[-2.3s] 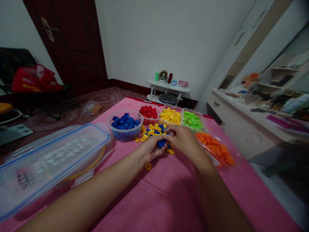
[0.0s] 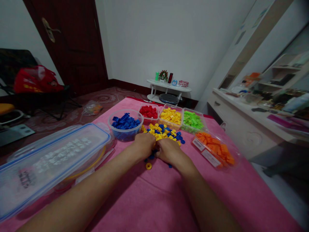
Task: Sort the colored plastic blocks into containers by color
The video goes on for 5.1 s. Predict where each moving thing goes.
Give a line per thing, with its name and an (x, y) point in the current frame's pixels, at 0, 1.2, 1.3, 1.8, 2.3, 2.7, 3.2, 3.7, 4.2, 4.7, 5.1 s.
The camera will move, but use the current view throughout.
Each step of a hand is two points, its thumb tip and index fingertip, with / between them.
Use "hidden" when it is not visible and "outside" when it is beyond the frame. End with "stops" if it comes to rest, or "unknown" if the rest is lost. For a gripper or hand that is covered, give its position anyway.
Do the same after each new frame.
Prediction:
bunch of blue blocks: (154, 152) (158, 139) (159, 141) (135, 116) hidden hidden hidden hidden hidden hidden hidden
bunch of blue blocks: hidden hidden hidden hidden hidden (155, 136) (156, 134) (153, 131) (148, 129) (150, 128) (151, 128)
left hand: (156, 149)/(152, 146) (163, 130)/(167, 134) (165, 132)/(168, 135) (141, 115)/(143, 113) (150, 141)/(149, 141) (147, 144)/(147, 142) (153, 129)/(156, 129) (158, 121)/(161, 127) (154, 121)/(156, 122) unknown
right hand: (158, 153)/(158, 150) (164, 138)/(163, 137) (164, 137)/(163, 137) (157, 145)/(154, 146) (159, 158)/(154, 158) (159, 139)/(155, 127) (159, 138)/(157, 135) (157, 130)/(158, 125) (145, 159)/(150, 158) (159, 140)/(163, 143) (167, 129)/(170, 134)

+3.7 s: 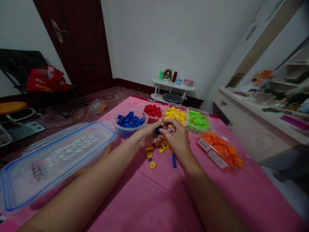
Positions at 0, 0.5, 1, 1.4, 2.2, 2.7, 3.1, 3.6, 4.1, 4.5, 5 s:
pile of yellow and blue blocks: (165, 135) (165, 135) (165, 135) (165, 135) (165, 135) (165, 135) (165, 135) (165, 135) (163, 134) (164, 145) (163, 149)
yellow plastic wheel: (153, 164) (152, 166) (159, 202) stops
left hand: (163, 120)/(166, 127) (159, 120)/(161, 121) unknown
right hand: (162, 129)/(163, 124) (150, 158)/(155, 157) (164, 139)/(168, 143) (172, 128)/(176, 134) (180, 134)/(180, 136) (177, 147)/(173, 144) (174, 147)/(175, 148) (174, 138)/(175, 141) (174, 141)/(175, 145) (174, 132)/(174, 136) (177, 133)/(177, 135)

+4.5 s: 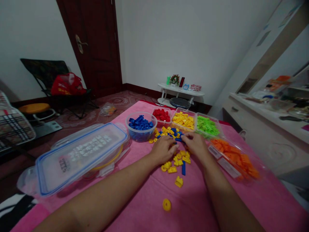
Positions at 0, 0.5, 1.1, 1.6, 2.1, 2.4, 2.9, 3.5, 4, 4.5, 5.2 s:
bunch of blue blocks: hidden hidden hidden hidden hidden hidden hidden (186, 144) (198, 131) hidden hidden
pile of yellow and blue blocks: (174, 148) (172, 155) (174, 155) (173, 158) (176, 155) (174, 155) stops
left hand: (178, 146)/(178, 144) (175, 145)/(174, 149) (161, 142)/(166, 136) (166, 139)/(171, 137) (174, 151)/(172, 149) (174, 135)/(172, 134) (173, 139)/(173, 137) (162, 144)/(165, 142) (183, 135)/(185, 138) unknown
right hand: (182, 136)/(183, 141) (186, 138)/(186, 140) (191, 141)/(190, 141) (175, 146)/(171, 147) (187, 143)/(184, 138) (192, 143)/(188, 138) (183, 143)/(179, 140) (185, 146)/(183, 144) (193, 132)/(192, 129) (191, 132)/(190, 131) (182, 145)/(176, 140)

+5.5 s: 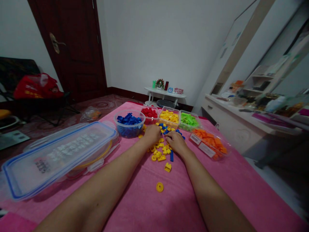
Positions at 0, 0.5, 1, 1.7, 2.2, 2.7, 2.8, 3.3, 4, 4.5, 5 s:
bunch of blue blocks: hidden hidden hidden hidden hidden (169, 131) (169, 134) (170, 128) (150, 112) hidden hidden
left hand: (159, 132)/(158, 133) (162, 133)/(164, 133) (164, 129)/(166, 128) (155, 132)/(154, 129) (154, 133)/(156, 131) (154, 135)/(154, 132) (154, 135)/(154, 132) (165, 126)/(169, 129) (154, 107)/(154, 107) (162, 117)/(164, 116) (172, 128)/(167, 125)
right hand: (167, 137)/(163, 137) (172, 133)/(169, 131) (173, 131)/(170, 129) (170, 132)/(167, 130) (169, 133)/(166, 131) (171, 134)/(167, 127) (170, 136)/(165, 131) (175, 129)/(172, 126) (177, 121)/(174, 122) (178, 128)/(176, 125) (172, 136)/(175, 127)

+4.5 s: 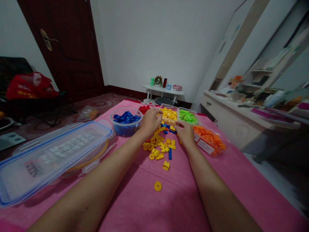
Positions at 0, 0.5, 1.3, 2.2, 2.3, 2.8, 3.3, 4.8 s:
small blue block: hidden hidden (191, 158) (231, 170) (231, 170) (231, 170) (231, 170) hidden
left hand: (160, 115)/(162, 114) (170, 126)/(165, 123) (161, 124)/(163, 123) (153, 127)/(155, 127) (154, 127)/(156, 126) (159, 135)/(161, 135) (164, 118)/(169, 124) (159, 148)/(161, 145)
right hand: (176, 126)/(175, 123) (170, 133)/(174, 125) (172, 131)/(168, 128) (165, 136)/(159, 134) (166, 134)/(160, 132) (170, 128)/(164, 125) (170, 119)/(167, 118) (178, 124)/(176, 125)

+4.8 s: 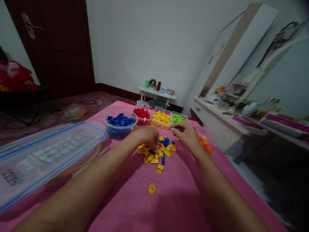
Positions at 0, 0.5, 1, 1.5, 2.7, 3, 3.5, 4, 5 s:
bunch of blue blocks: hidden (160, 129) (146, 112) hidden hidden hidden hidden hidden hidden
blue plastic wheel: hidden hidden hidden hidden hidden (159, 132) (145, 170) stops
left hand: (153, 151)/(156, 148) (163, 128)/(163, 130) (151, 107)/(152, 110) (148, 116)/(151, 115) (159, 127)/(159, 127) (159, 121)/(163, 130) (142, 103)/(143, 105) (148, 117)/(149, 117) (159, 140)/(161, 139)
right hand: (173, 129)/(171, 130) (168, 123)/(167, 123) (169, 123)/(168, 122) (168, 125)/(166, 125) (167, 138)/(165, 135) (162, 129)/(160, 124) (160, 139)/(158, 136) (168, 137)/(165, 134) (165, 143)/(162, 141)

